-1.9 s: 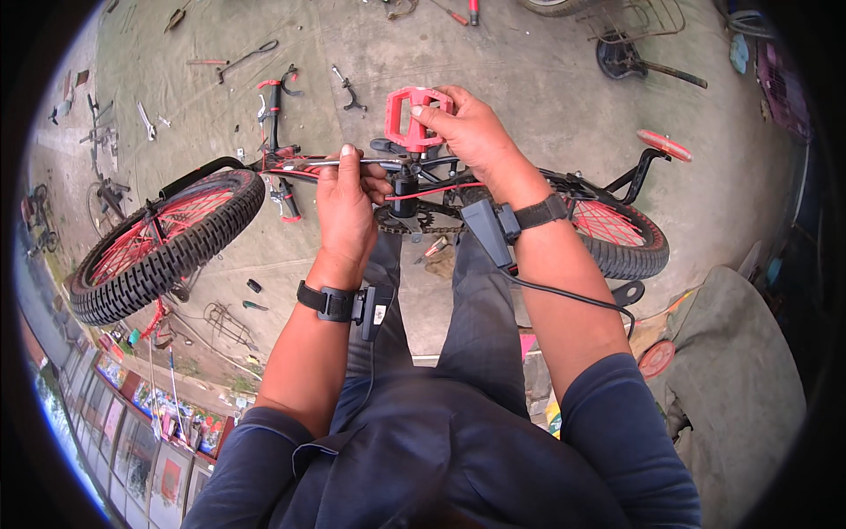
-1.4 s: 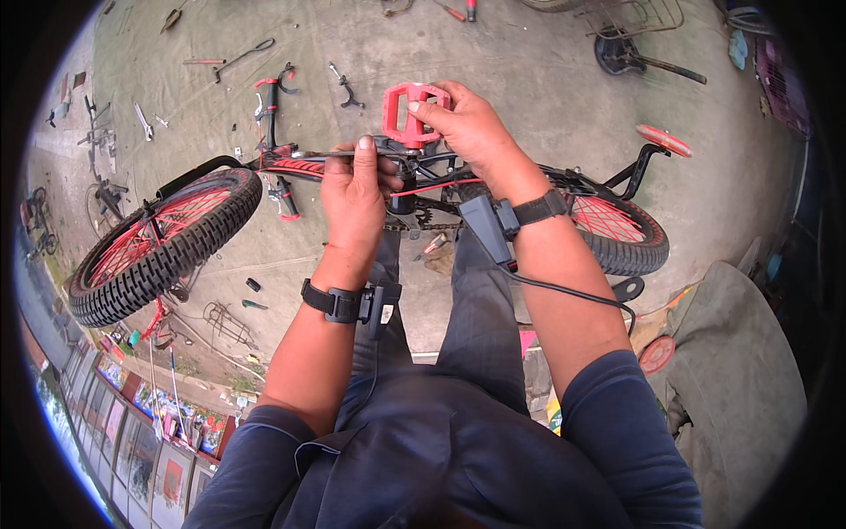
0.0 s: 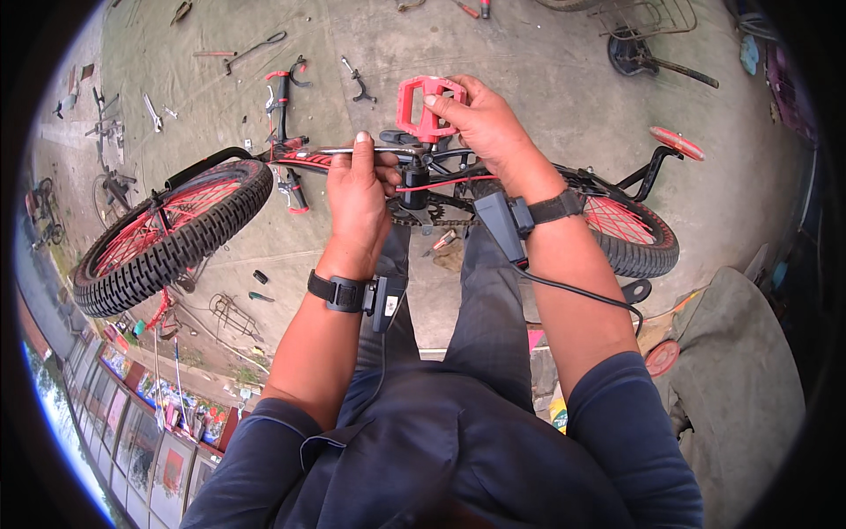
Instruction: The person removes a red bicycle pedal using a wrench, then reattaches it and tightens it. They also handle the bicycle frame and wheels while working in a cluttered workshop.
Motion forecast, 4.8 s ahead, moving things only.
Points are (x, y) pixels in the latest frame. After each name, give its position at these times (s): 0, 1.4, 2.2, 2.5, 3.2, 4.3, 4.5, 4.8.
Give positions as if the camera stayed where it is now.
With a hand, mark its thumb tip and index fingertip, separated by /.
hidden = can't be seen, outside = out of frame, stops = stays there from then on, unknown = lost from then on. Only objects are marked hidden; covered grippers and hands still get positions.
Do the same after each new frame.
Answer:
left hand: (364, 135)/(377, 145) (367, 131)/(385, 142) (378, 137)/(388, 146) (354, 138)/(373, 146) (373, 137)/(386, 144) (349, 139)/(367, 146) (395, 141)/(391, 144) (371, 139)/(384, 145)

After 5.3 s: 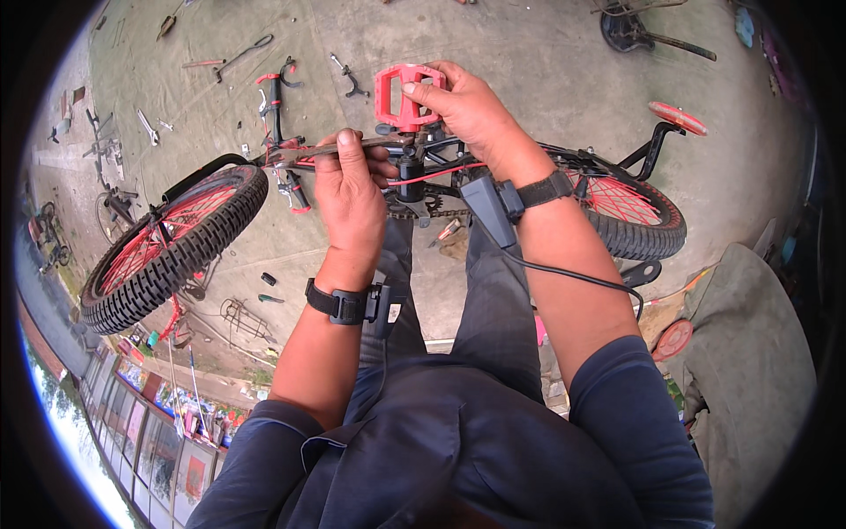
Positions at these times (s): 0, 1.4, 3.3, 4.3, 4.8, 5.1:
red bicycle pedal: (408, 95) (409, 96) (414, 98) (542, 291) (572, 317) (577, 309)
steel open-ended wrench: (341, 147) (342, 143) (344, 145) (306, 176) (340, 195) (368, 217)
black and red child's bicycle: (408, 169) (408, 169) (408, 169) (408, 170) (425, 170) (427, 177)
left hand: (344, 135)/(362, 138) (362, 134)/(372, 139) (338, 134)/(355, 139) (314, 178)/(315, 182) (345, 183)/(350, 205) (368, 204)/(378, 226)
right hand: (405, 86)/(409, 75) (404, 85)/(408, 76) (416, 82)/(417, 82) (548, 304)/(544, 295) (575, 323)/(573, 321) (578, 318)/(580, 313)

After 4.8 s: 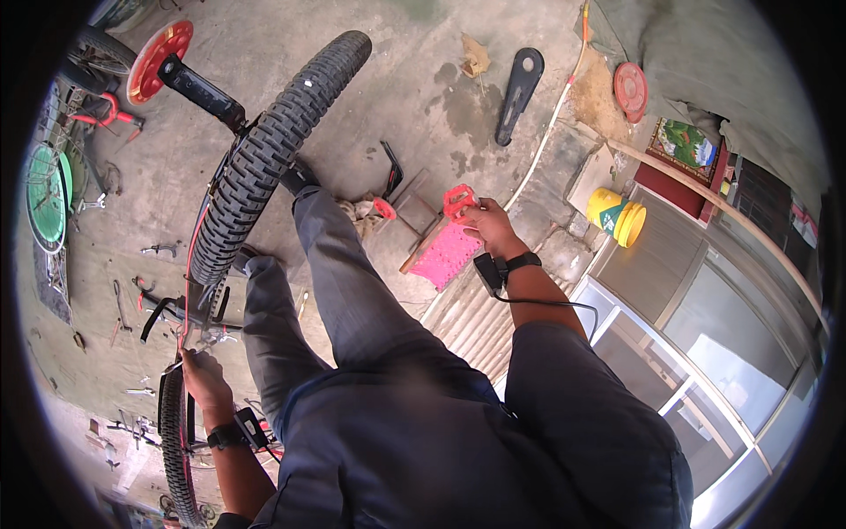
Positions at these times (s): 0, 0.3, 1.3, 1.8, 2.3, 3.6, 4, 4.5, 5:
red bicycle pedal: (459, 204) (455, 193) (512, 195) (463, 120) (364, 244) (307, 242) (325, 252) (329, 275) (315, 274)
steel open-ended wrench: (186, 357) (201, 356) (260, 381) (332, 350) (357, 285) (288, 264) (302, 275) (312, 299) (301, 299)
left hand: (182, 348)/(196, 354) (195, 349)/(209, 353) (252, 378)/(262, 376) (324, 349)/(335, 344) (355, 272)/(364, 267) (301, 251)/(296, 255) (316, 262)/(309, 261) (319, 292)/(316, 286) (302, 292)/(302, 286)
right hand: (464, 207)/(467, 203) (462, 201)/(466, 190) (520, 205)/(523, 192) (476, 122)/(471, 111) (375, 243)/(368, 241) (324, 216)/(315, 205) (331, 225)/(319, 212) (337, 263)/(331, 253) (324, 268)/(319, 252)

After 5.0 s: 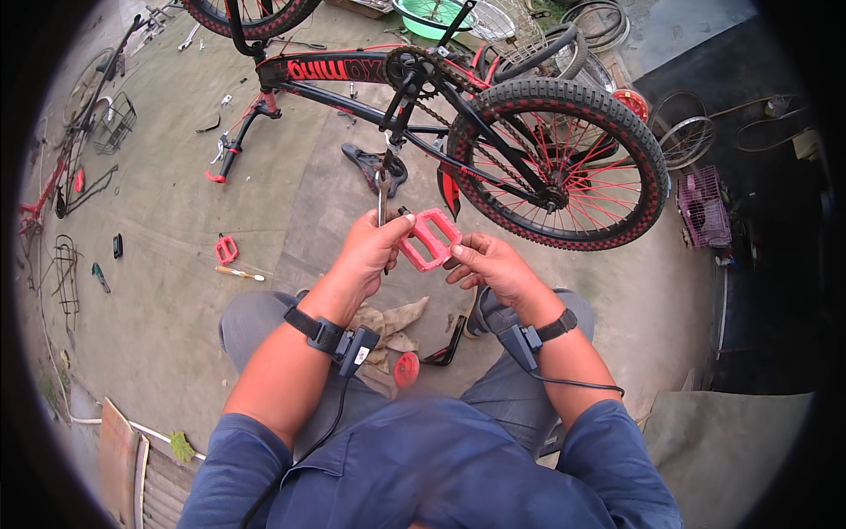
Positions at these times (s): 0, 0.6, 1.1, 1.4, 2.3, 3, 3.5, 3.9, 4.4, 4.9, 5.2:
red bicycle pedal: (430, 239) (419, 253) (412, 257) (411, 256) (379, 242) (323, 223) (284, 210) stops
steel open-ended wrench: (382, 218) (391, 227) (388, 227) (385, 225) (362, 201) (329, 187) (348, 196) (350, 202) (352, 204) (355, 205) (361, 211)
left hand: (410, 215)/(404, 221) (415, 224)/(409, 237) (414, 226)/(408, 237) (410, 224)/(405, 234) (392, 218)/(375, 208) (336, 194)/(332, 201) (354, 202)/(349, 204) (354, 201)/(354, 199) (356, 198)/(354, 197) (357, 199)/(355, 198) (364, 205)/(361, 204)
right hand: (455, 247)/(448, 249) (457, 238)/(449, 242) (451, 247)/(445, 249) (448, 249)/(442, 251) (446, 254)/(443, 253) (443, 253)/(441, 251) stops

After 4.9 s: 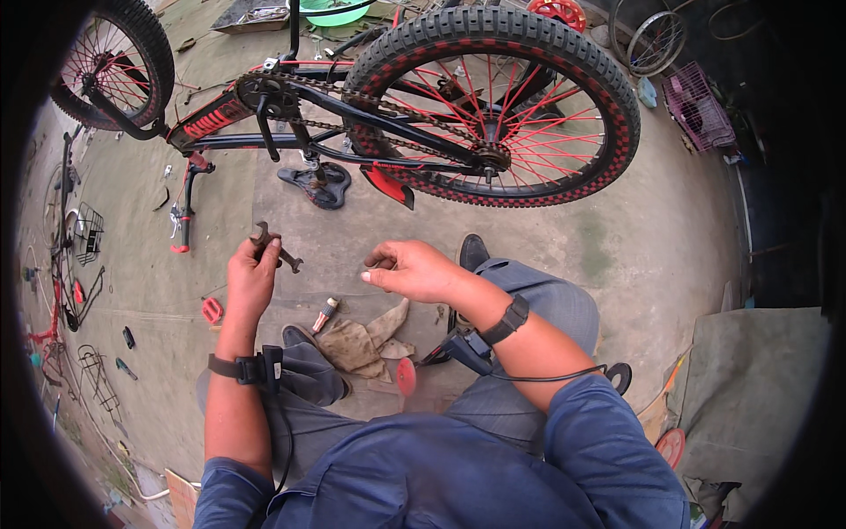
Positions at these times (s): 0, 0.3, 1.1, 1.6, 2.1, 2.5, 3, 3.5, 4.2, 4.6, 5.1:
steel open-ended wrench: (278, 247) (284, 251) (288, 251) (291, 253) (292, 251) (295, 248) (283, 246) (304, 246) (433, 244) (336, 422) (287, 527)
black and red child's bicycle: (288, 114) (288, 114) (288, 114) (283, 110) (281, 109) (281, 107) (275, 108) (286, 116) (280, 129) (264, 122) (203, 149)
left hand: (276, 242)/(276, 239) (283, 245)/(282, 243) (291, 246)/(287, 246) (290, 248)/(287, 247) (294, 247)/(289, 248) (295, 243)/(291, 244) (283, 229)/(282, 237) (317, 220)/(316, 227) (453, 182)/(453, 203) (363, 388)/(371, 393) (299, 494)/(319, 477)
right hand: (364, 278)/(371, 267) (365, 276)/(369, 267) (649, 113)/(660, 98) (627, 113)/(627, 101) (633, 136)/(627, 119) (635, 157)/(630, 137) (610, 109)/(622, 96) (600, 127)/(591, 79) (576, 130)/(537, 116) (567, 111)/(532, 105) (423, 324)/(404, 244)

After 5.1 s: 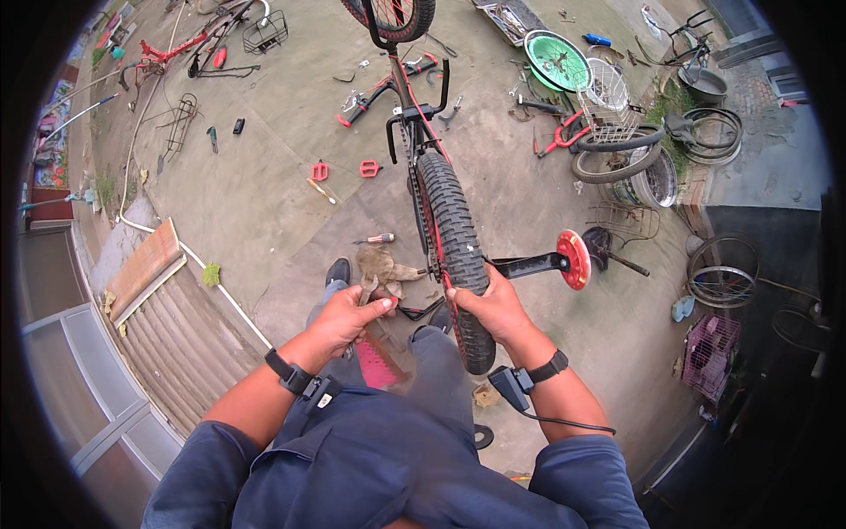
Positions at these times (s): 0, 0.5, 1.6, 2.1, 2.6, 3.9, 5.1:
steel open-ended wrench: (362, 304) (321, 302) hidden hidden hidden hidden hidden
black and red child's bicycle: (415, 126) (378, 128) (327, 137) (317, 130) (325, 137) (324, 156) (335, 150)
left hand: (388, 297)/(386, 299) (346, 318)/(340, 283) (212, 257)/(205, 225) (193, 229)/(193, 201) (194, 239)/(193, 210) (198, 261)/(197, 241) (194, 261)/(183, 233)
right hand: (450, 288)/(459, 271) (337, 283)/(346, 267) (249, 298)/(257, 279) (228, 278)/(234, 264) (347, 88)/(378, 62) outside outside

